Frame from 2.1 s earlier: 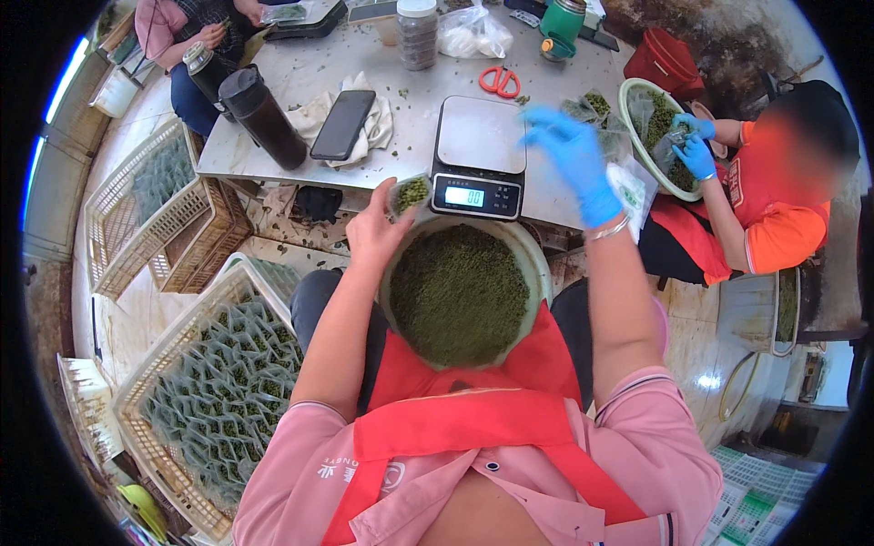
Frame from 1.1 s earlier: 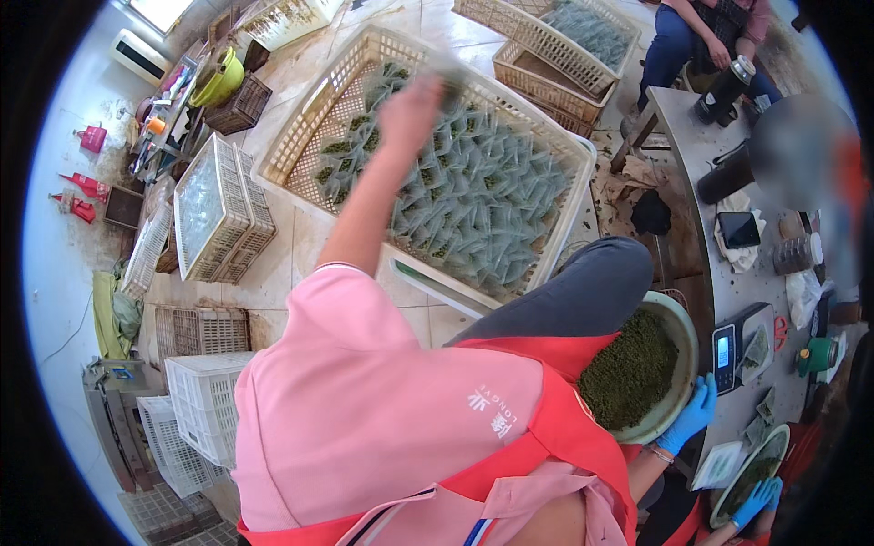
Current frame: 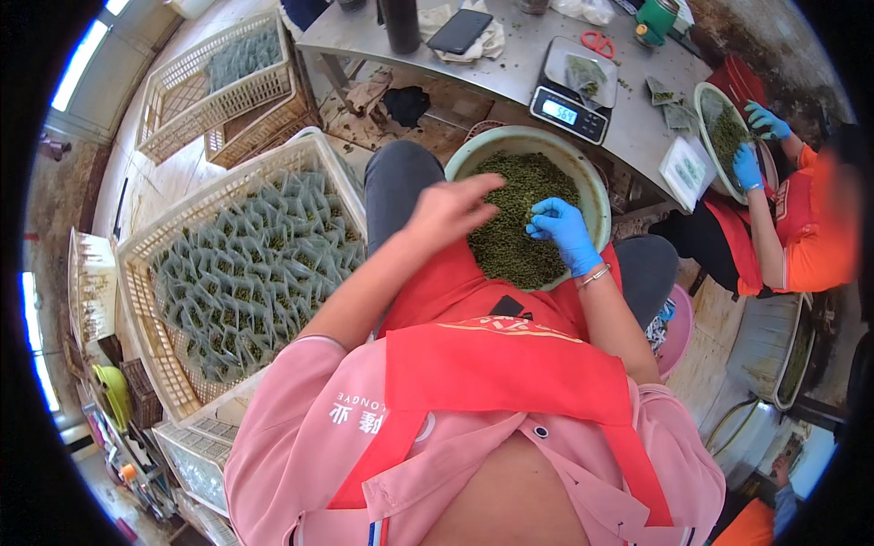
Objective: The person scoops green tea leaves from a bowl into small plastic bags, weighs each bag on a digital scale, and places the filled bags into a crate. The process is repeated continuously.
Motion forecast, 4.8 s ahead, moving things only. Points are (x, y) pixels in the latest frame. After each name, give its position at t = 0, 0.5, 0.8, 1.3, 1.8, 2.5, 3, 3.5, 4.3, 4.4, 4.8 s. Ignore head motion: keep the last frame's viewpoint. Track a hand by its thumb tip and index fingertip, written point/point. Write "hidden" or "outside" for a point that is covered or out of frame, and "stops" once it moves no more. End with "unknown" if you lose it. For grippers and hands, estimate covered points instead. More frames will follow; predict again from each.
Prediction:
left hand: (491, 209)/(496, 185) (507, 214)/(506, 201) (504, 208)/(505, 200) (563, 153)/(575, 139) (560, 126)/(567, 117) (523, 182)/(519, 173) (506, 176)/(502, 181) (514, 186)/(511, 182) (524, 172)/(522, 174) (530, 177)/(526, 181) (527, 161)/(527, 175)
right hand: (536, 214)/(534, 212) (578, 116)/(582, 93) (578, 126)/(585, 108) (586, 116)/(592, 114) (611, 134)/(614, 130) (606, 144)/(606, 136) (582, 116)/(588, 109) (601, 96)/(627, 85) (597, 145)/(592, 139) (593, 120)/(593, 112) (581, 153)/(582, 134)

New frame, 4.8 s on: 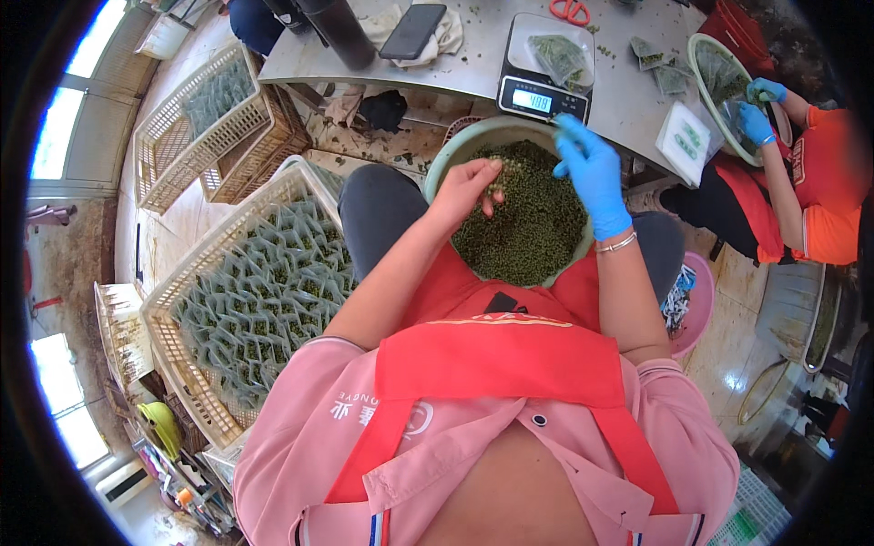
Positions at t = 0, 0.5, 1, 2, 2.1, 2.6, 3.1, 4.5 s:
small clear bag of green tea leaves: (559, 59) (559, 59) (559, 59) (554, 58) (554, 57) (556, 61) (555, 60) (449, 95)
left hand: (498, 165)/(504, 177) (512, 182)/(510, 180) (504, 181)/(504, 181) (514, 231)/(514, 225) (511, 245)/(514, 231) (541, 186)/(561, 148) (489, 165)/(493, 143) (457, 102)/(430, 81)
right hand: (557, 145)/(557, 122) (544, 161)/(542, 155) (590, 136)/(583, 131) (571, 67)/(617, 51) (569, 65)/(610, 49) (601, 142)/(602, 122) (571, 109)/(570, 84) (612, 63)/(621, 46)

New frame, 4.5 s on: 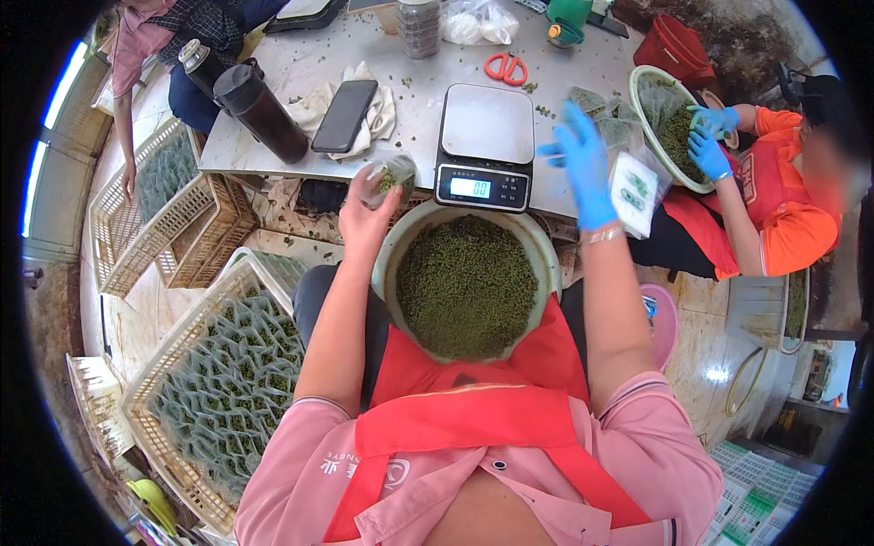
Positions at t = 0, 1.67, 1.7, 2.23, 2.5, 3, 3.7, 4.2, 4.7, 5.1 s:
small clear bag of green tea leaves: (391, 179) (183, 449) (183, 449) hidden hidden hidden hidden hidden hidden hidden
small clear bag of green tea leaves: hidden (481, 136) (481, 136) (481, 136) (480, 140) (420, 170) (408, 192) (404, 184) (186, 385) (193, 425)
small clear bag of green tea leaves: hidden hidden hidden hidden hidden hidden hidden (544, 102) (481, 163) (481, 163)
left hand: (398, 191)/(370, 166) (195, 441)/(179, 442) (191, 428)/(173, 428) (437, 299)/(440, 287) (415, 261)/(415, 247) (413, 197)/(396, 170) (410, 210)/(395, 180) (392, 196)/(378, 184) (186, 407)/(184, 399) (221, 483)/(224, 484)
right hand: (558, 131)/(567, 108) (456, 329)/(462, 318) (456, 331)/(462, 321) (491, 282)/(493, 283) (497, 219)/(500, 196) (427, 201)/(422, 190) (437, 211)/(421, 194) (562, 94)/(551, 92) (513, 208)/(505, 189) (467, 289)/(457, 280)

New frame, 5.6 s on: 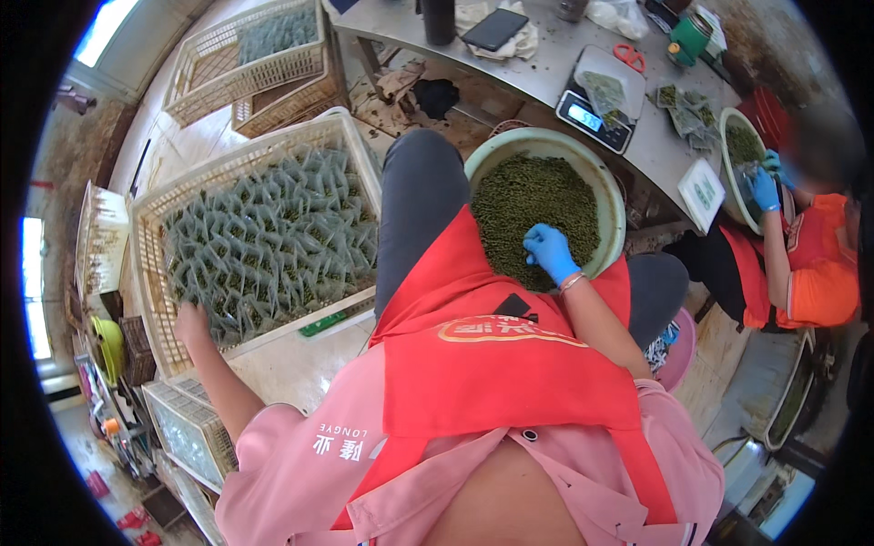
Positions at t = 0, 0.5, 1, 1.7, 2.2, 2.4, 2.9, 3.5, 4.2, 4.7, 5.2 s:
small clear bag of green tea leaves: (604, 96) (607, 93) (606, 94) (606, 94) (606, 94) (603, 85) (540, 95) (539, 98) (507, 94) (159, 273) hidden
left hand: (199, 305)/(190, 308) (446, 163)/(445, 146) (562, 207)/(569, 186) (553, 218)/(551, 220) (526, 159)/(526, 150) (528, 116)/(525, 111) (526, 119)/(524, 92) (532, 115)/(518, 91) (487, 88)/(484, 87) (165, 286)/(162, 292) (201, 328)/(197, 326)
right hand: (524, 245)/(526, 240) (608, 145)/(609, 123) (572, 201)/(577, 198) (595, 186)/(594, 181) (607, 153)/(610, 137) (600, 121)/(598, 104) (541, 120)/(536, 114) (589, 114)/(577, 101) (602, 105)/(601, 91) (548, 184)/(541, 169) (527, 231)/(528, 216)

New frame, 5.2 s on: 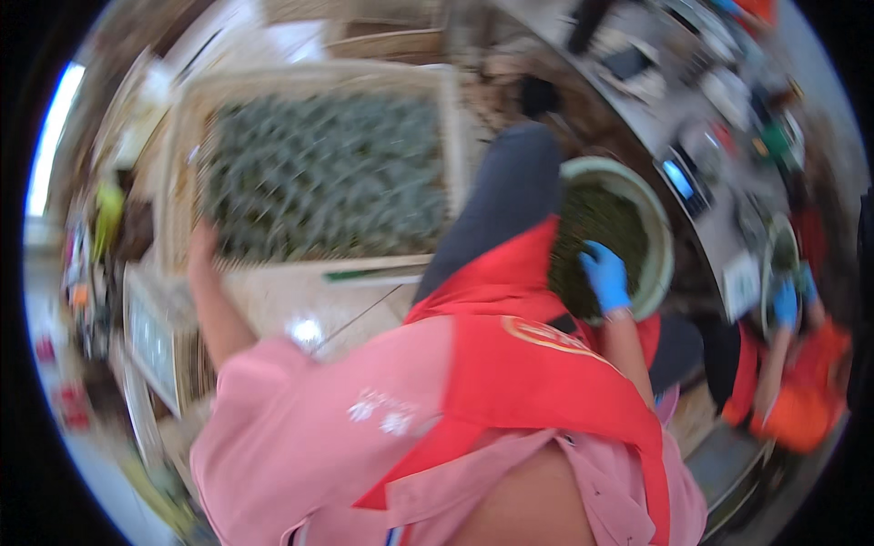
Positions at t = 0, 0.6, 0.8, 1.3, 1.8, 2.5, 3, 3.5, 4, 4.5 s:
small clear bag of green tea leaves: (702, 147) (702, 147) (702, 147) (702, 147) (702, 147) (652, 136) (644, 140) (629, 130) (618, 129) (231, 119)
small clear bag of green tea leaves: hidden hidden hidden hidden hidden hidden hidden (749, 219) (745, 184) (706, 161)
left hand: (215, 222)/(211, 218) (434, 145)/(441, 116) (549, 157)/(562, 136) (612, 148)/(618, 140) (614, 164)/(620, 158) (634, 148)/(635, 118) (619, 147)/(637, 125) (633, 146)/(617, 107) (617, 120)/(603, 112) (235, 129)/(226, 128)
right hand: (584, 256)/(589, 243) (621, 256)/(619, 255) (697, 203)/(693, 196) (666, 224)/(664, 219) (646, 225)/(644, 223) (657, 159)/(661, 155) (631, 158)/(634, 145) (750, 226)/(759, 222) (748, 201)/(749, 192) (672, 223)/(668, 212)

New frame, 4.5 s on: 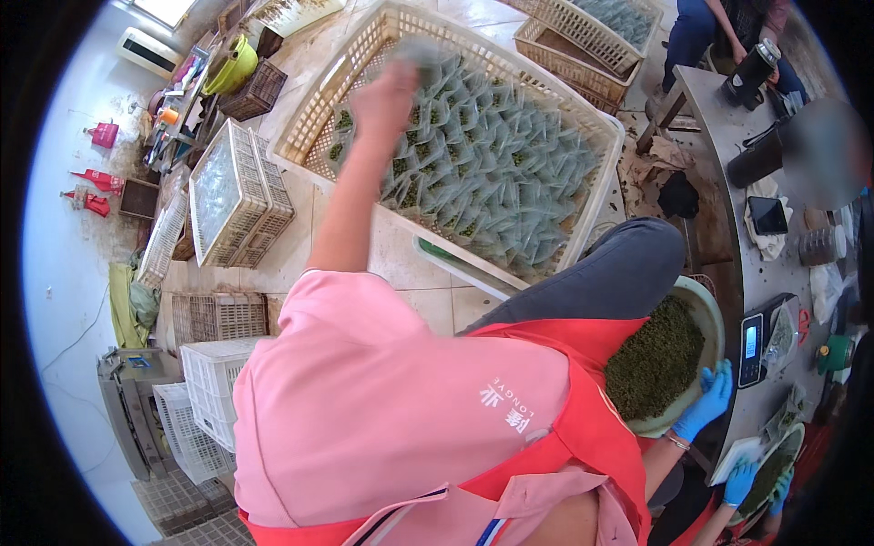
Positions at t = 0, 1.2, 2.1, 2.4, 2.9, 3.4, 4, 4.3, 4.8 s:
left hand: (414, 71)/(403, 65) (649, 244)/(663, 232) (689, 338)/(698, 334) (685, 336)/(693, 333) (684, 341)/(696, 336) (686, 363)/(685, 357) (679, 370)/(687, 361) (679, 351)/(686, 344) (722, 365)/(739, 358)
right hand: (722, 375)/(725, 363) (656, 387)/(663, 379) (737, 361)/(740, 358) (758, 345)/(764, 344) (745, 370)/(744, 370) (701, 371)/(706, 359) (744, 348)/(756, 339) (742, 365)/(741, 367) (753, 347)/(752, 349)

